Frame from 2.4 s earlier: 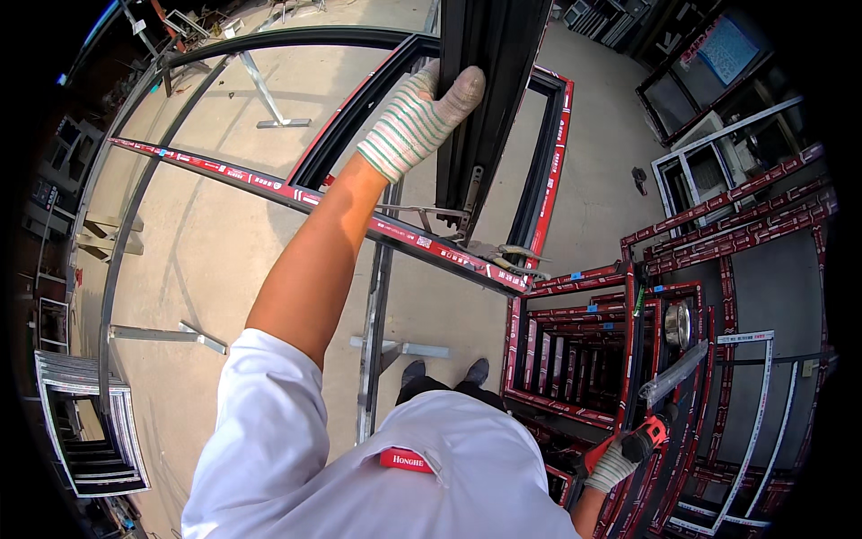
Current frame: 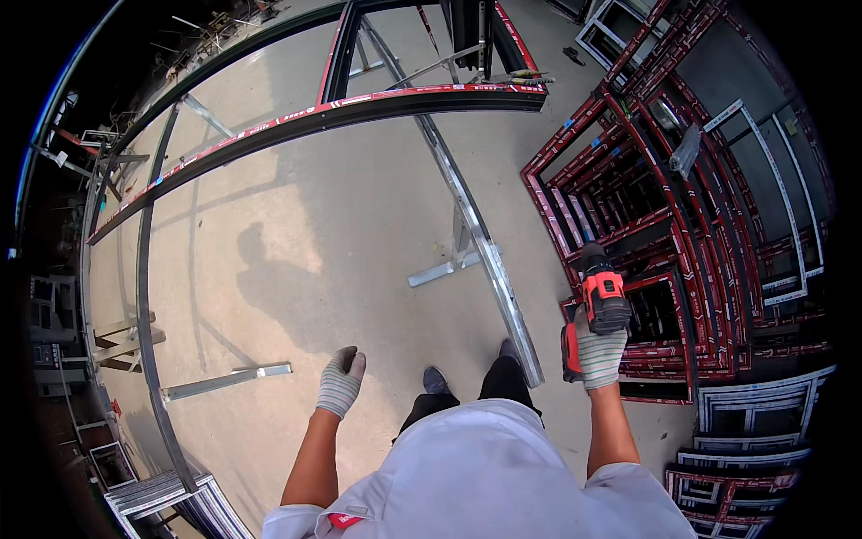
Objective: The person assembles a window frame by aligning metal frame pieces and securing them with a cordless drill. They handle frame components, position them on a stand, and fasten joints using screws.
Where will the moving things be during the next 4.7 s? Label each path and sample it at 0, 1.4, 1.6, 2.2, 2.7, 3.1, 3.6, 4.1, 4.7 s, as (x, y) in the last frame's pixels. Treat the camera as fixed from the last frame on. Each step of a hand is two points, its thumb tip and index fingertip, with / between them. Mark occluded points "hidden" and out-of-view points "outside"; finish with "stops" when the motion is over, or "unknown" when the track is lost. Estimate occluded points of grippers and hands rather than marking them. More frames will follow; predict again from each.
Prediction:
red and black cordless drill: (602, 299) (497, 109) (492, 120) (490, 114) (486, 129) (493, 111) (496, 98) stops
black window sash with red tape: (469, 34) outside outside outside outside outside outside stops
left hand: (361, 356)/(355, 349) (476, 43)/(475, 33) (477, 37)/(470, 24) (472, 38)/(462, 23) (470, 39)/(463, 23) (467, 37)/(458, 22) (474, 35)/(463, 25) (476, 42)/(470, 26) (477, 42)/(472, 26)
right hand: (584, 307)/(587, 302) (459, 108)/(467, 95) (460, 111)/(465, 105) (458, 105)/(464, 101) (453, 122)/(459, 120) (452, 92)/(459, 96) (466, 81)/(457, 88) (467, 76)/(459, 79) (462, 81)/(454, 83)

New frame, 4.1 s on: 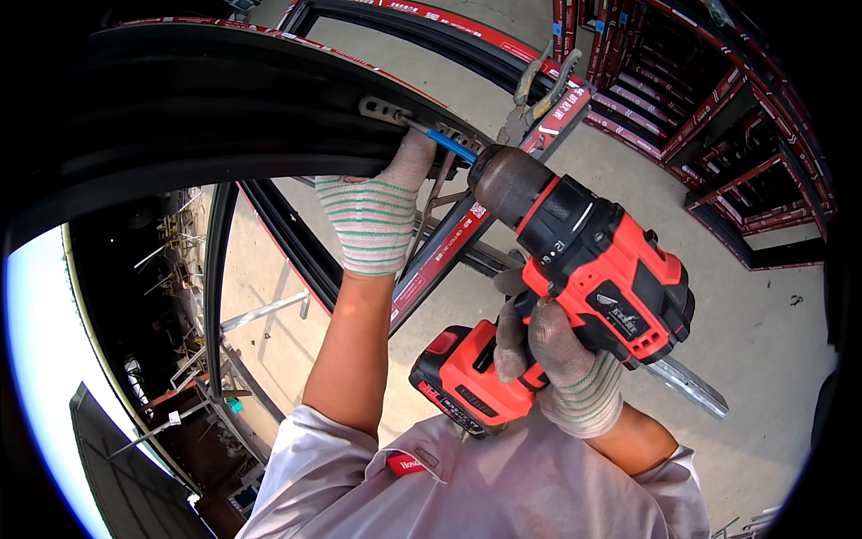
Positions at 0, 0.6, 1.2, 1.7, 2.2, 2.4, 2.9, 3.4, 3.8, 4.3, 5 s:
red and black cordless drill: (593, 267) (590, 270) (594, 271) (582, 276) (572, 284) (546, 302) (511, 336) (508, 342) (484, 356) (521, 310) (580, 296)
black window sash with red tape: (256, 110) (257, 111) (257, 111) (256, 110) (261, 115) (296, 109) (334, 98) (362, 102) (339, 101) (343, 92) (238, 137)
left hand: (431, 135)/(380, 105) (434, 136)/(384, 105) (426, 141)/(378, 108) (429, 130)/(376, 114) (417, 135)/(354, 115) (406, 136)/(342, 113) (393, 138)/(340, 120) (373, 132)/(345, 122) (336, 153)/(311, 139) (345, 142)/(319, 128) (424, 142)/(397, 130)
right hand: (526, 300)/(512, 297) (524, 309)/(515, 319) (525, 306)/(518, 298) (519, 307)/(513, 294) (511, 330)/(512, 296) (511, 348)/(513, 298) (495, 368)/(499, 281) (501, 366)/(481, 254) (472, 390)/(451, 257) (504, 351)/(498, 227) (524, 334)/(518, 308)

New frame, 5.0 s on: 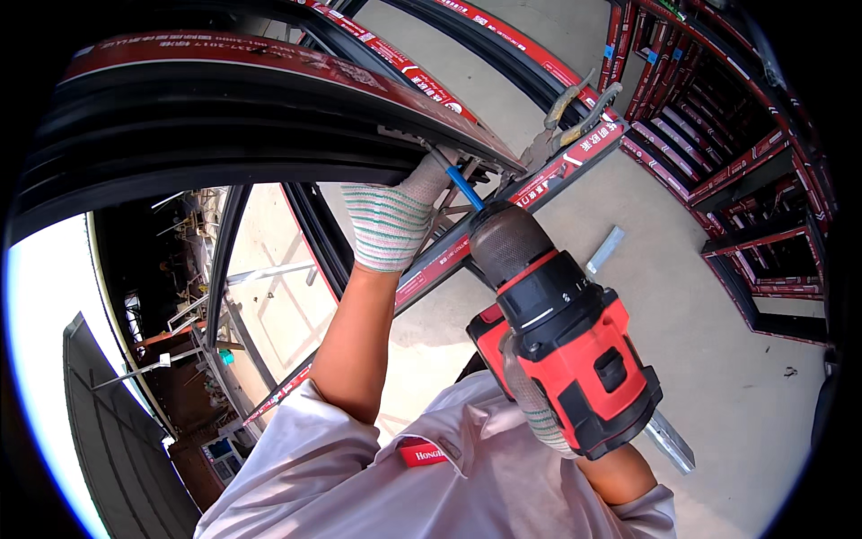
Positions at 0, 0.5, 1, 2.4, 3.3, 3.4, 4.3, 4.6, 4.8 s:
red and black cordless drill: (566, 337) (592, 325) (580, 328) (580, 313) (608, 312) (638, 339) (743, 370) stops
yellow-handled pliers: (566, 131) (566, 131) (566, 131) (566, 131) (566, 131) (566, 131) (594, 105) (575, 90) (553, 68)
black window sash with red tape: (269, 115) (273, 102) (273, 88) (270, 85) (249, 76) (246, 74) (253, 52) stops
left hand: (451, 151)/(428, 133) (468, 133)/(449, 116) (463, 131)/(459, 123) (463, 139)/(452, 122) (464, 135)/(442, 109) (460, 137)/(438, 113) (605, 139)/(577, 92) (595, 105)/(549, 89) (577, 81)/(528, 76)
right hand: (505, 358)/(504, 334) (527, 333)/(525, 325) (506, 338)/(498, 330) (497, 333)/(503, 312) (538, 347)/(548, 315) (567, 361)/(578, 328) (708, 372)/(715, 356) (714, 377)/(721, 360) (716, 373)/(721, 356)

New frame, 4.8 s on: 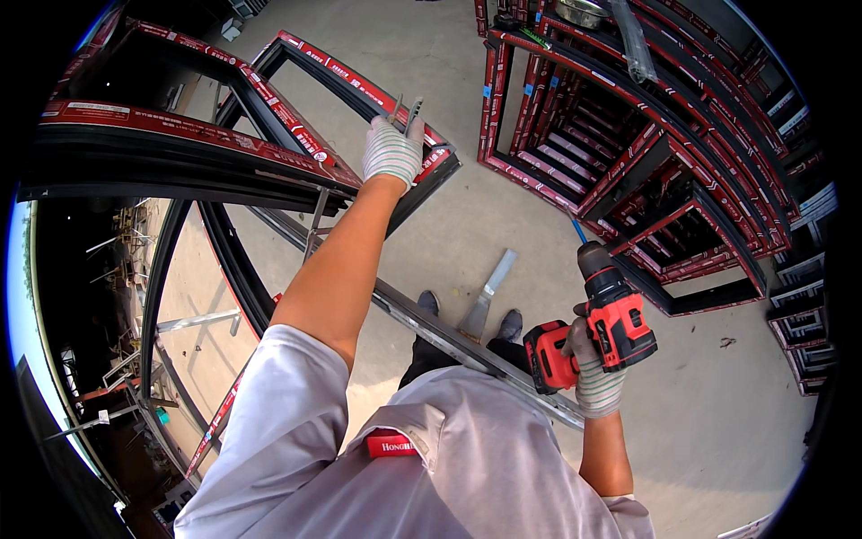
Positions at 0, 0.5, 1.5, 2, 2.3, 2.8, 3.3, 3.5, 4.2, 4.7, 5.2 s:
red and black cordless drill: (610, 317) (631, 287) (588, 288) (578, 282) (611, 294) (615, 303) (616, 305) (620, 296) (603, 293) (592, 291) (583, 287)
yellow-handled pliers: (405, 116) (562, 243) (521, 285) (483, 286) (516, 292) (520, 303) (519, 303) (523, 295) (518, 301) (514, 302) (513, 296)
black window sash with red tape: (195, 128) (195, 128) (195, 128) (195, 128) (225, 79) (256, 117) (230, 155) (202, 175) (307, 195) (303, 205) (324, 197)
left hand: (421, 123)/(387, 125) (559, 267)/(546, 210) (511, 313)/(504, 256) (355, 307)/(323, 250) unknown
right hand: (573, 325)/(579, 312) (592, 294)/(599, 280) (542, 290)/(553, 280) (529, 282)/(545, 269) (565, 293)/(588, 280) (573, 303)/(604, 284) (575, 301)/(602, 284) (571, 298)/(595, 278) (562, 298)/(584, 276) (556, 287)/(565, 287) (554, 278)/(563, 291)

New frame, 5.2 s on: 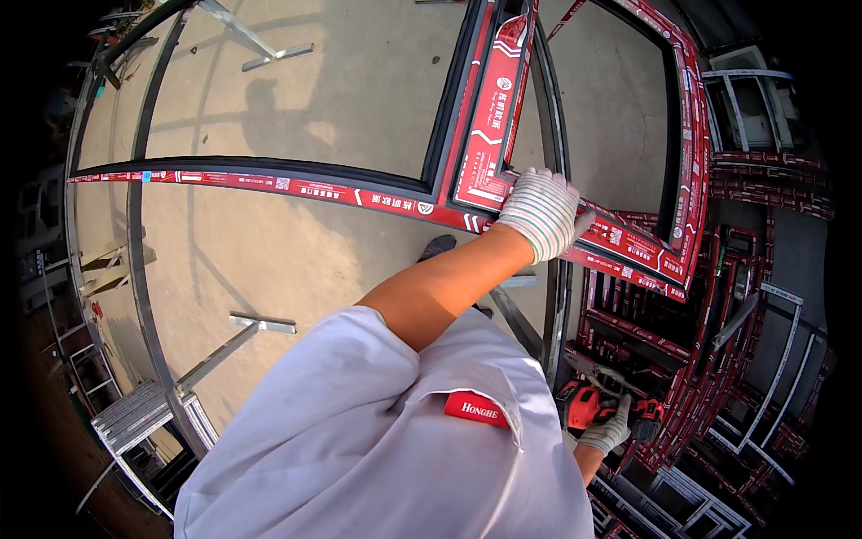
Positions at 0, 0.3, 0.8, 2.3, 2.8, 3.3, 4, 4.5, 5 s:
red and black cordless drill: (636, 415) (641, 407) (646, 412) (596, 388) (598, 378) (601, 375) stops
yellow-handled pliers: (597, 372) (601, 366) (605, 364) (570, 348) (569, 340) stops
black window sash with red tape: (586, 155) (585, 154) (581, 156) (579, 136) (576, 135) (582, 143) (585, 142) stops
left hand: (588, 219)/(561, 199) (585, 218)/(564, 205) (583, 227)/(566, 209) (555, 195)/(544, 174) (556, 198)/(537, 174) (559, 200)/(544, 178) stops
right hand: (628, 394)/(622, 403) (630, 388)/(628, 394) (636, 392)/(625, 400) (585, 370)/(590, 373) (585, 362)/(591, 365) (587, 359)/(591, 360) stops

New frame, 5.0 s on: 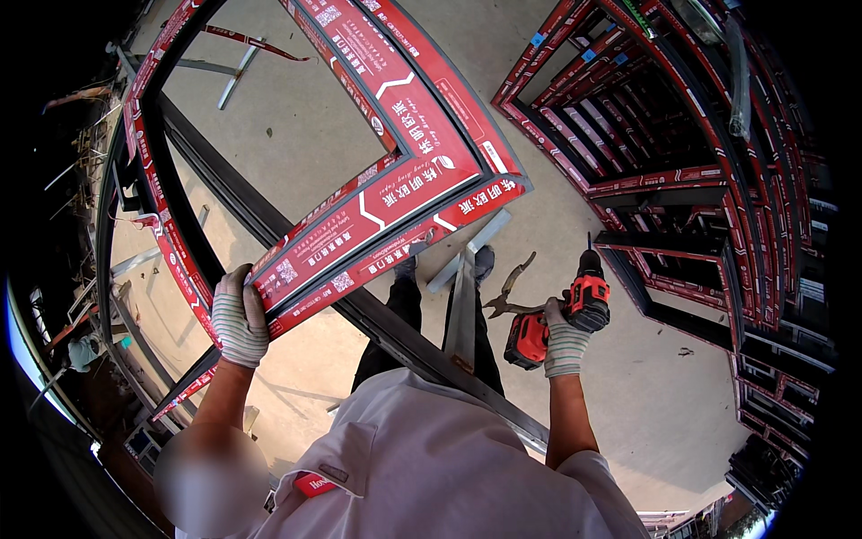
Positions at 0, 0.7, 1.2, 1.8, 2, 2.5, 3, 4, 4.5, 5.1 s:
red and black cordless drill: (586, 298) (586, 299) (586, 298) (584, 298) (583, 295) (584, 295) (581, 311) (572, 313) (583, 306) (577, 311)
yellow-handled pliers: (508, 295) (508, 295) (507, 295) (507, 297) (508, 295) (507, 294) (505, 297) (526, 279) (539, 280) (513, 278)
black window sash with red tape: (296, 143) (295, 146) (297, 144) (289, 140) (283, 133) (251, 123) (220, 142) (225, 201) (234, 207) (227, 220)
left hand: (251, 285)/(248, 266) (250, 286)/(248, 266) (251, 284)/(248, 266) (253, 287)/(248, 267) (255, 287)/(250, 267) (266, 286)/(255, 267) (273, 286)/(261, 267) (283, 287)/(277, 269) (285, 282)/(280, 266) (273, 294)/(263, 268)
right hand: (548, 302)/(566, 291) (547, 302)/(564, 293) (547, 299)/(563, 292) (545, 301)/(560, 291) (546, 300)/(558, 291) (547, 299)/(561, 292) (546, 304)/(571, 296) (558, 276)/(572, 277) (567, 271)/(579, 266) (551, 283)/(567, 281)

